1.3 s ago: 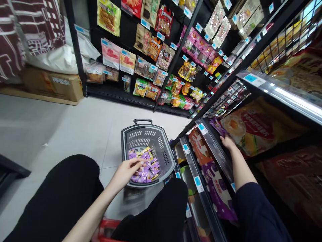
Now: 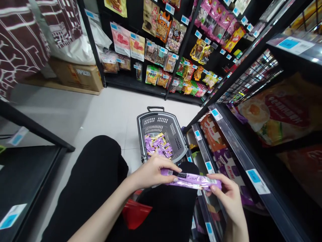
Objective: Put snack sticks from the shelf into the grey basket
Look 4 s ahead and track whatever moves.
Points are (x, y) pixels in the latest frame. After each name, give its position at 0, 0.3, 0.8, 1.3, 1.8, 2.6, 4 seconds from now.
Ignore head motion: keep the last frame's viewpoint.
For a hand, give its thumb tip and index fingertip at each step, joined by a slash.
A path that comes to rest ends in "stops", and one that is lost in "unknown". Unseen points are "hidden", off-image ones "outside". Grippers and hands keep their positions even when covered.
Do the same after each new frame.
purple snack stick: (191, 181) (190, 179) (191, 179) (193, 191) (197, 187) (196, 186) hidden
left hand: (176, 178)/(182, 173) (179, 174)/(184, 173) (179, 173)/(184, 172) (194, 187)/(193, 192) (196, 189)/(196, 190) (176, 214)/(199, 183) (156, 146)/(155, 146)
right hand: (210, 185)/(208, 177) (212, 182)/(207, 178) (215, 178)/(209, 175) (210, 185)/(207, 173) (208, 180)/(207, 180) (218, 162)/(219, 159) (189, 143)/(188, 149)

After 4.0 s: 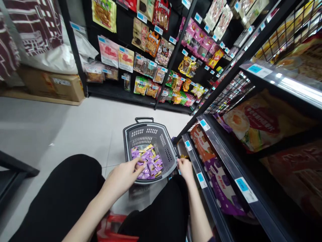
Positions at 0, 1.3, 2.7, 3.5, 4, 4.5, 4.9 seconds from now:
purple snack stick: hidden (209, 142) (180, 188) (184, 183) (185, 181) (178, 181) (162, 171)
left hand: (144, 164)/(143, 163) (158, 168)/(160, 152) (170, 190)/(167, 191) (162, 182)/(165, 172) (158, 178)/(162, 174) (158, 170)/(158, 177) (149, 159)/(147, 166)
right hand: (180, 156)/(179, 162) (223, 153)/(217, 153) (195, 196)/(197, 199) (209, 187)/(214, 183) (210, 201)/(213, 187) (203, 191)/(204, 199) (183, 178)/(184, 186)

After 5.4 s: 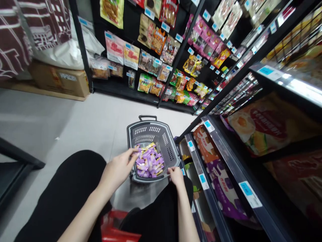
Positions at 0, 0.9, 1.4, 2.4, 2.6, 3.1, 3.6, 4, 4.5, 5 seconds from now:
purple snack stick: (225, 124) (235, 125) (205, 191) (187, 206) (188, 204) (196, 193) (189, 194) (187, 190) (189, 197) (188, 210)
left hand: (138, 153)/(139, 151) (154, 159)/(156, 159) (179, 181)/(184, 179) (176, 218)/(183, 195) (179, 209)/(183, 191) (178, 188)/(181, 182) (177, 191)/(176, 191) (175, 186)/(165, 173) (161, 186)/(171, 182) (186, 225)/(191, 221)

